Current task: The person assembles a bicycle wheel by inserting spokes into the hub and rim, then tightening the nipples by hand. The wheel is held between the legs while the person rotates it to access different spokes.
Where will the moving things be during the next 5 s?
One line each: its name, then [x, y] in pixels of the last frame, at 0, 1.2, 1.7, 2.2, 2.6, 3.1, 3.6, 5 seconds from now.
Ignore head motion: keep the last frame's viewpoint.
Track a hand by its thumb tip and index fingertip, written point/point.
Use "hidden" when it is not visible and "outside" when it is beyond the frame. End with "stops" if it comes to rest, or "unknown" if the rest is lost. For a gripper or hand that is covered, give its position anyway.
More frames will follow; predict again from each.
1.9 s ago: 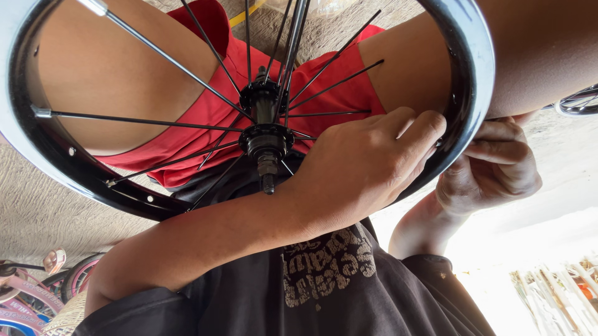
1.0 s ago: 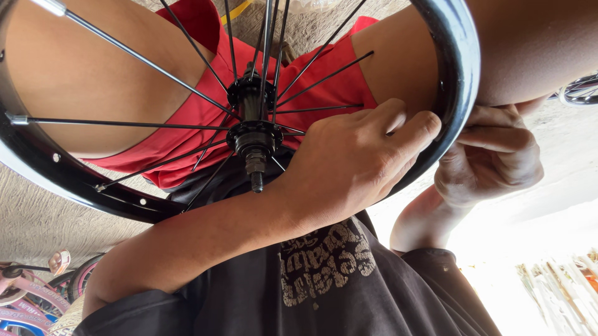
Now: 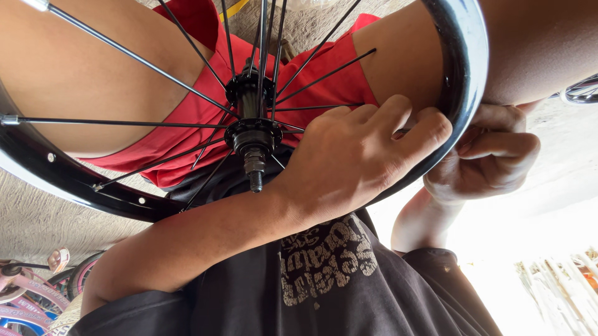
left hand: [420, 145]/[433, 119] [411, 143]/[416, 117] [417, 148]/[425, 128] [420, 147]/[431, 124] [416, 144]/[424, 123] [419, 144]/[425, 122] [417, 148]/[427, 121] [417, 143]/[433, 116]
right hand: [439, 141]/[474, 144] [435, 151]/[466, 146] [443, 157]/[472, 148] [437, 141]/[472, 142] [436, 137]/[474, 141] [442, 140]/[474, 143] [440, 142]/[473, 142] [450, 141]/[475, 144]

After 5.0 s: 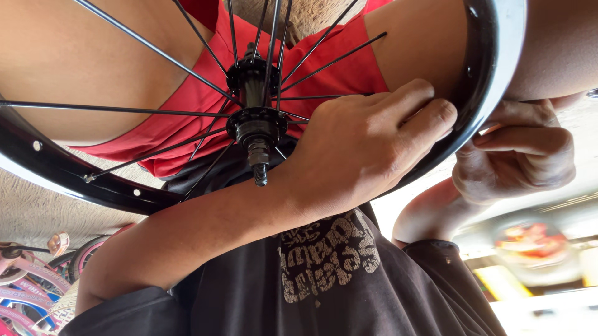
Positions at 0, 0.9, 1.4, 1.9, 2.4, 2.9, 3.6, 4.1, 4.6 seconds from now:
small black spoked bicycle wheel: [255, 101] [253, 104] [252, 105] [250, 106] [247, 106] [243, 106] [242, 110] [247, 102] [226, 77]
left hand: [427, 136]/[445, 107] [450, 138]/[437, 111] [453, 135]/[436, 118] [435, 137]/[438, 118] [411, 142]/[424, 117] [406, 143]/[425, 115] [419, 153]/[428, 138] [425, 147]/[424, 131] [355, 106]/[366, 85]
right hand: [461, 134]/[487, 138] [452, 141]/[484, 137] [445, 132]/[469, 138] [442, 132]/[464, 136] [445, 136]/[469, 139] [440, 128]/[468, 138] [438, 140]/[459, 122] [463, 130]/[455, 113] [401, 105]/[374, 69]

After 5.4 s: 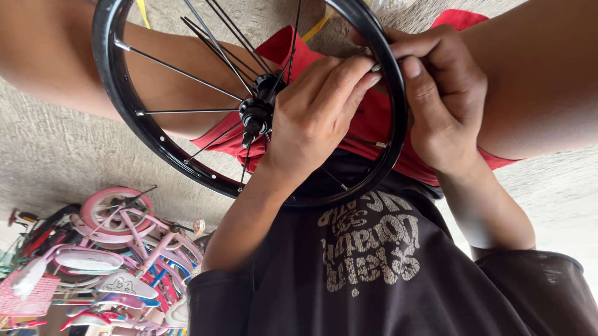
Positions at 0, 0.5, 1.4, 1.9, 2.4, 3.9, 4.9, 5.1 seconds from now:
small black spoked bicycle wheel: [262, 101] [254, 104] [251, 106] stops
left hand: [375, 75]/[370, 55] [373, 77]/[365, 56] [369, 79]/[361, 63] [369, 80]/[359, 65] [367, 78]/[359, 64] [361, 82]/[355, 60] [354, 89]/[361, 65] [354, 90]/[362, 64]
right hand: [413, 62]/[391, 47] [394, 65]/[389, 49] [389, 68]/[385, 51] [391, 70]/[388, 53] [388, 71]/[386, 52] [390, 70]/[388, 69] [390, 82]/[384, 67] [390, 81]/[387, 65]

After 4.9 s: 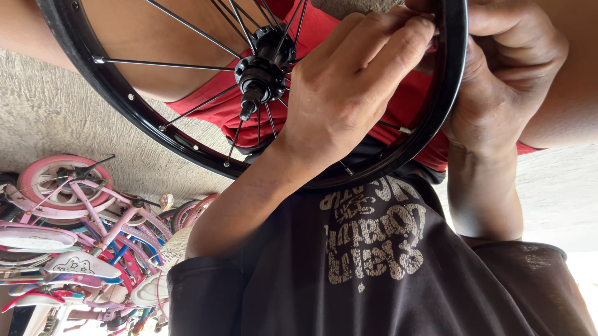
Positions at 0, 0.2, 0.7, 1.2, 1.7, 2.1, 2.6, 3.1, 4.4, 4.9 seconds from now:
small black spoked bicycle wheel: [265, 63] [265, 64] [265, 64] [265, 63] [265, 64] [265, 63] [265, 64] [265, 63] [304, 37] [374, 21]
left hand: [399, 51]/[428, 16] [399, 52]/[430, 15] [413, 51]/[425, 8] [418, 46]/[429, 8] [414, 48]/[425, 9] [414, 46]/[424, 6] [412, 45]/[424, 11] [410, 48]/[425, 11] [418, 36]/[425, 10] [400, 39]/[403, 7]
right hand: [459, 44]/[449, 23] [457, 43]/[450, 22] [457, 42]/[450, 36] [459, 40]/[456, 30] [459, 40]/[456, 26] [458, 40]/[457, 21] [455, 45]/[454, 24] [457, 45]/[456, 21] [456, 41]/outside [464, 46]/outside

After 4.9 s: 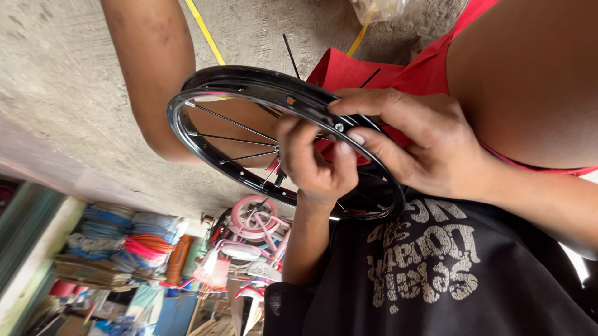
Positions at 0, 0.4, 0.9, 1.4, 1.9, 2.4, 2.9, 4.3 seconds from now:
small black spoked bicycle wheel: [288, 145] [299, 139] [281, 148] [270, 153] [272, 155] [265, 162] [272, 154] [271, 155]
left hand: [333, 130]/[324, 115] [336, 128]/[328, 111] [339, 130]/[326, 114] [339, 121]/[332, 109] [344, 121]/[332, 111] [317, 142]/[300, 127] [287, 129]/[289, 131] [302, 90]/[306, 85]
right hand: [356, 134]/[345, 104] [359, 132]/[349, 101] [353, 131]/[343, 104] [356, 125]/[349, 97] [360, 119]/[358, 92] [355, 116]/[355, 93] [352, 123]/[350, 98] [352, 123]/[351, 99]

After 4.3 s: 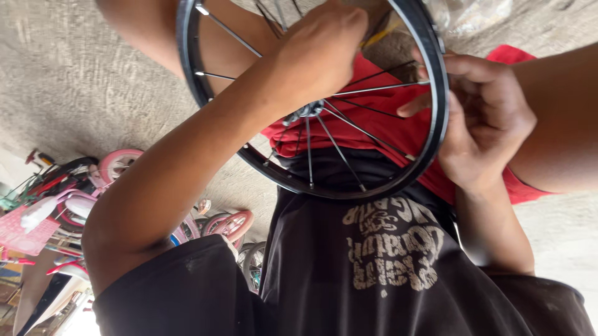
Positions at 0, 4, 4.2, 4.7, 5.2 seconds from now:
right hand: [445, 85]/[451, 62] [443, 91]/[447, 68] stops

